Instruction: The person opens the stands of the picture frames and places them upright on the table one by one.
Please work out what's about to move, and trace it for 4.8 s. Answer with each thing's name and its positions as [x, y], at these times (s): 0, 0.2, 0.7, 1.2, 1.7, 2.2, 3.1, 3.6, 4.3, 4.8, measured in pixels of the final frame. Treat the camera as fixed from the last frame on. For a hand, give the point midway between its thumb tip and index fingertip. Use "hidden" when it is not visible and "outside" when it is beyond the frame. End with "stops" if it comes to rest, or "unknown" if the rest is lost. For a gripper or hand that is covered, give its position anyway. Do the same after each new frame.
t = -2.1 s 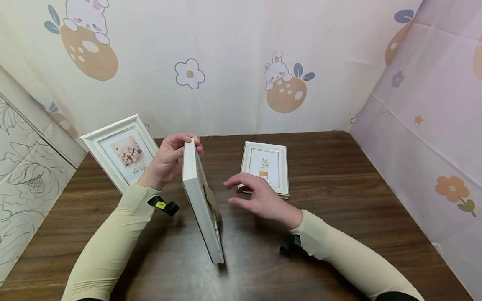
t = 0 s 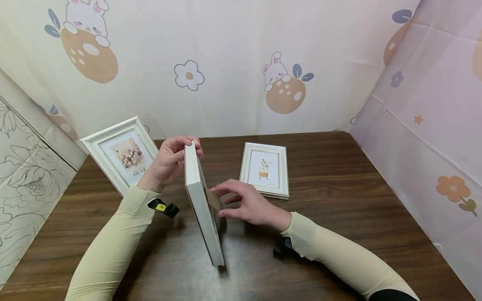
white picture frame with plant print: [204, 203] [204, 203] [205, 204] [204, 205] [204, 205] [208, 204] [210, 197] [215, 187] [214, 172] [210, 164]
left hand: [195, 149] [194, 148] [195, 150] [195, 151] [198, 152] [202, 152] [195, 147] [196, 143] [194, 135] [191, 132]
right hand: [222, 204] [224, 203] [227, 203] [229, 203] [232, 203] [235, 203] [246, 196] [262, 194] [276, 188] [285, 186]

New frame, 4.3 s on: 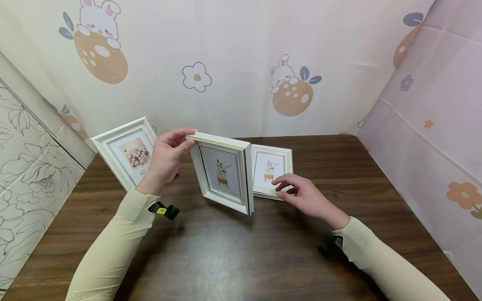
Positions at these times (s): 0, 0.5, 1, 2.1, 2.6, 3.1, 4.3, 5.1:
white picture frame with plant print: [221, 173] [216, 165] [213, 160] [210, 148] [211, 147] stops
left hand: [201, 136] [198, 133] [195, 131] [192, 122] [193, 120] [191, 119] [185, 115] [179, 125]
right hand: [282, 190] [291, 188] [299, 182] [302, 183] [300, 188] [298, 191] [300, 184] [301, 174]

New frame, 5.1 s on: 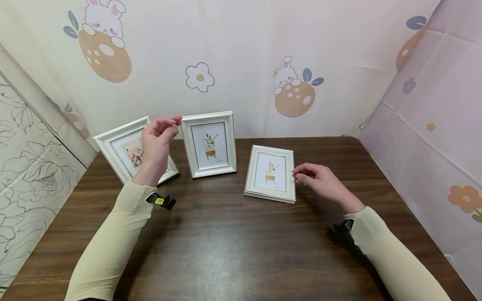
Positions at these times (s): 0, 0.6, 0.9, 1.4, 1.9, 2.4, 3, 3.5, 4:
left hand: [182, 125] [188, 136] [186, 139] [189, 142] [186, 142] [190, 145] stops
right hand: [303, 175] [308, 161] [309, 157] [311, 156] [305, 153] [301, 152] [298, 151] [296, 153] [295, 155]

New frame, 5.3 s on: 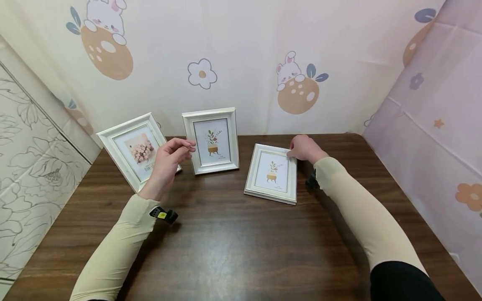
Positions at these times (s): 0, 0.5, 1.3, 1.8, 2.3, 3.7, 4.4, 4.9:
white picture frame with plant print: [272, 172] [272, 171] [274, 170] [275, 167] [276, 164] [279, 164] [282, 170] [283, 176]
right hand: [298, 153] [300, 152] [303, 148] [305, 143] [307, 138] [310, 134] [313, 139] [319, 141]

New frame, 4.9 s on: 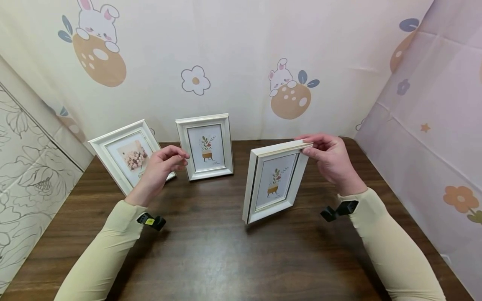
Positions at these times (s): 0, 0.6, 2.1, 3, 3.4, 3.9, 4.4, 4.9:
white picture frame with plant print: [276, 181] [282, 186] [292, 199] [288, 195] [287, 196] [289, 198] [289, 200] [294, 206]
left hand: [191, 156] [212, 172] [271, 222] [272, 228] [271, 227] [270, 228] [267, 226] [265, 226]
right hand: [310, 146] [320, 147] [319, 147] [320, 148] [320, 148] [323, 151] [323, 154] [324, 158]

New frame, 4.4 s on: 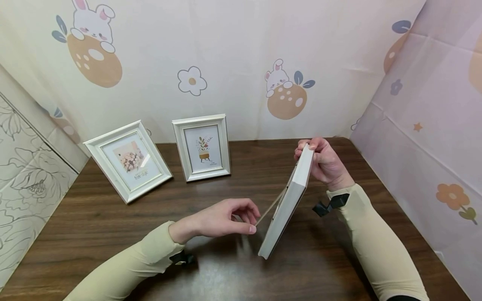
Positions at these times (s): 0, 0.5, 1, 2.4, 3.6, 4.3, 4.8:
white picture frame with plant print: [287, 199] [292, 205] [296, 211] [290, 197] [283, 163] [286, 155] [285, 156]
left hand: [265, 226] [263, 226] [262, 226] [247, 216] [229, 204] [224, 200] [223, 199]
right hand: [319, 153] [320, 157] [319, 160] [322, 155] [321, 136] [325, 130] [322, 131]

